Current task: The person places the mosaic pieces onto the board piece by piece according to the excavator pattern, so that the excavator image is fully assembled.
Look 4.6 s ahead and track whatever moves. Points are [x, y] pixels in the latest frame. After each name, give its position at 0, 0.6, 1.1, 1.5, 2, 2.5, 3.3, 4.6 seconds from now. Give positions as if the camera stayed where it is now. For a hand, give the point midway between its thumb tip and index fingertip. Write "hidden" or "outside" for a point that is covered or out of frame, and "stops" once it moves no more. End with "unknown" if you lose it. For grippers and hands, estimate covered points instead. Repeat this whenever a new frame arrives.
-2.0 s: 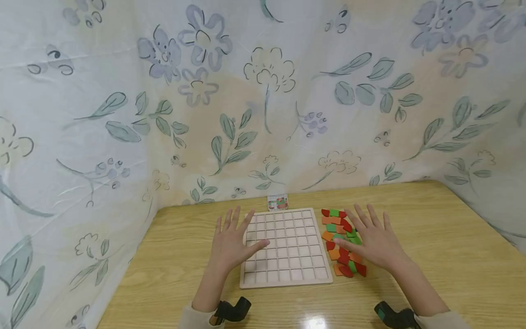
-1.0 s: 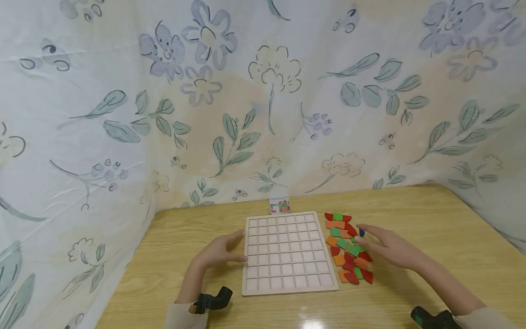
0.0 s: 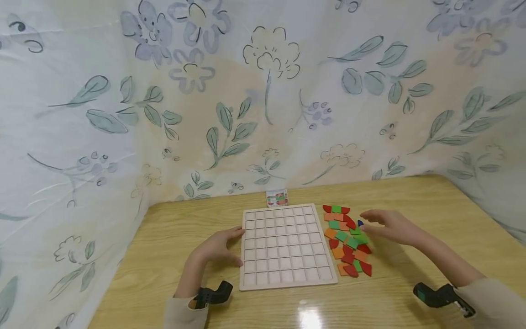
blue quarter-circle tile: [360, 223] [360, 224] [360, 224] [360, 224] [366, 224] [349, 223] [314, 223] [314, 225]
right hand: [364, 222] [364, 221] [362, 224] [362, 225] [369, 224] [350, 225] [315, 225] [314, 229]

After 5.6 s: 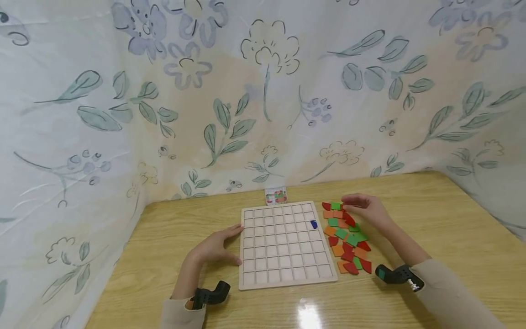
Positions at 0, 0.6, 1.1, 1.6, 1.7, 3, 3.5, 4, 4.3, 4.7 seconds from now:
red quarter-circle tile: [350, 222] [350, 222] [352, 222] [353, 222] [354, 221] [311, 214] [300, 217] stops
right hand: [345, 204] [350, 214] [352, 222] [354, 223] [355, 223] [310, 216] [299, 218] [297, 218] [302, 215] [335, 209]

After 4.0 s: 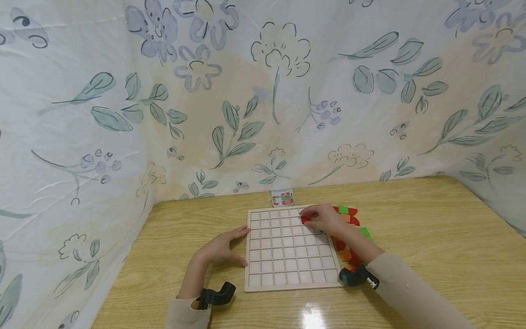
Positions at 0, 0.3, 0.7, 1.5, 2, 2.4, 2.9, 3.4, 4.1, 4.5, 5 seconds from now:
orange square tile: [368, 259] [368, 259] [368, 259] [368, 259] [370, 258] [372, 256] [373, 256] [373, 255] [361, 240] [331, 231] [305, 220]
right hand: [304, 221] [309, 218] [343, 213] [365, 252] [367, 257] [370, 258] [373, 257] [374, 256] [363, 242] [332, 233] [304, 221]

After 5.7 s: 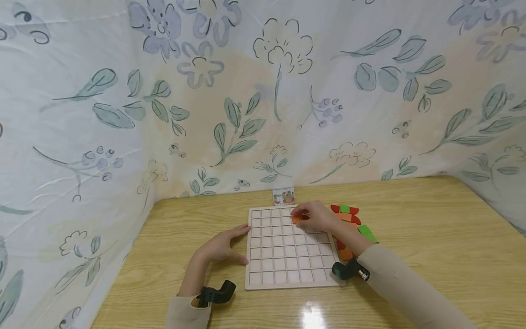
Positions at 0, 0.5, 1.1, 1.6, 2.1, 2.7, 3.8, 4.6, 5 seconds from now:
red quarter-circle tile: [334, 208] [334, 208] [334, 208] [335, 207] [333, 208] [334, 210] [335, 210] [323, 208] [294, 213]
right hand: [295, 221] [307, 213] [339, 206] [336, 206] [333, 207] [335, 208] [336, 208] [324, 208] [296, 212]

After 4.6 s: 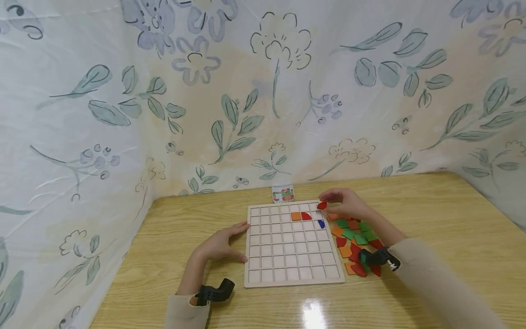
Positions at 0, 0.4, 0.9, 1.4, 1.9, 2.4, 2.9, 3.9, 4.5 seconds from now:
red quarter-circle tile: [322, 206] [293, 211] [286, 217] stops
right hand: [323, 205] [295, 210] [287, 217] [286, 218] [287, 220] [311, 215] [354, 217] [369, 225] [372, 225]

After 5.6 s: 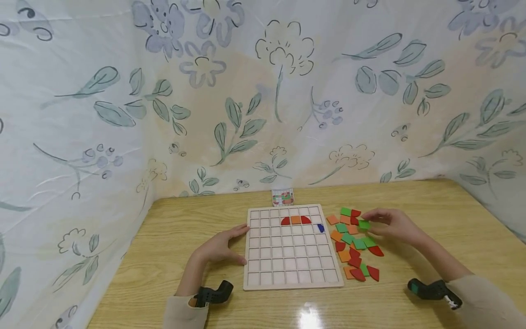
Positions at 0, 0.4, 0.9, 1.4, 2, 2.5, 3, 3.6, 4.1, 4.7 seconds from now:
green square tile: [364, 225] [330, 222] [278, 229] [266, 231] stops
right hand: [366, 226] [333, 223] [281, 229] [267, 233] [273, 227] [328, 214] [356, 218] [355, 218] [357, 219] [359, 220]

